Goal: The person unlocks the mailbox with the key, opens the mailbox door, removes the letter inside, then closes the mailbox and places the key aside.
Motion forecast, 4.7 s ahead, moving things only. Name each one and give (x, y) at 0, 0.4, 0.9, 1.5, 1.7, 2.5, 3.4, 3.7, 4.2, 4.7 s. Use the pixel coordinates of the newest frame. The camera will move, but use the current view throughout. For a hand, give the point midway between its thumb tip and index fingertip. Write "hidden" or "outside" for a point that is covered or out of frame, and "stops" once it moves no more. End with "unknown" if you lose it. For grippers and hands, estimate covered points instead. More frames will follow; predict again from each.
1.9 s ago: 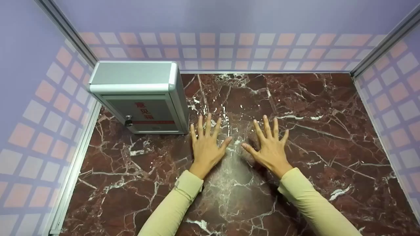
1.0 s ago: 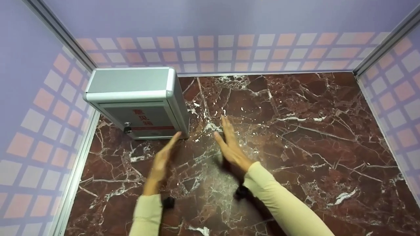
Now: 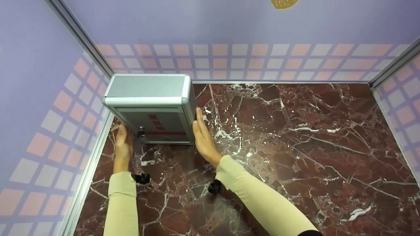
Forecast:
silver metal mailbox: (154, 110) (153, 110) (160, 111) (191, 111) (201, 111) (233, 112) (254, 113) stops
small black-headed key: (140, 133) (140, 133) (147, 134) (176, 135) (184, 135) (212, 135) (229, 136) stops
right hand: (195, 111) (193, 113) (200, 113) (229, 114) (237, 116) (266, 118) (283, 119) (285, 119) (294, 127) (236, 141)

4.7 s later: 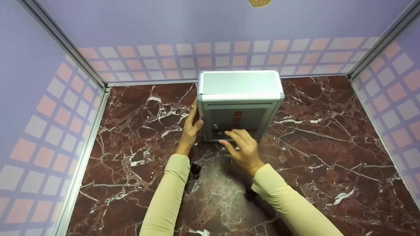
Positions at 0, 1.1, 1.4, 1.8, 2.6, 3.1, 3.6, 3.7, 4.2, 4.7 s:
right hand: (221, 134) (210, 131) (210, 131) (210, 131) (211, 129) stops

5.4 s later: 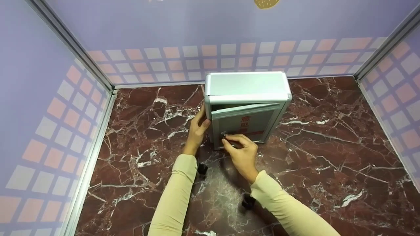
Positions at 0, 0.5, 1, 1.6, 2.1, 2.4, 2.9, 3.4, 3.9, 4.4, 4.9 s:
small black-headed key: (224, 136) (226, 141) (228, 145) (232, 151) (236, 155) (239, 157) (244, 162) (251, 166) (261, 171) (270, 173) hidden
right hand: (222, 136) (224, 141) (227, 145) (231, 151) (236, 156) (239, 157) (245, 162) (252, 166) (261, 169) (268, 170) (278, 168)

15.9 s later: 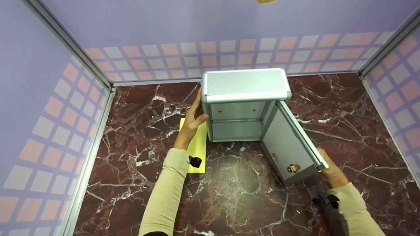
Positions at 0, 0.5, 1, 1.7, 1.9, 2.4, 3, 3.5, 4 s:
small black-headed key: hidden hidden hidden hidden hidden hidden (269, 171) (261, 170) (250, 166)

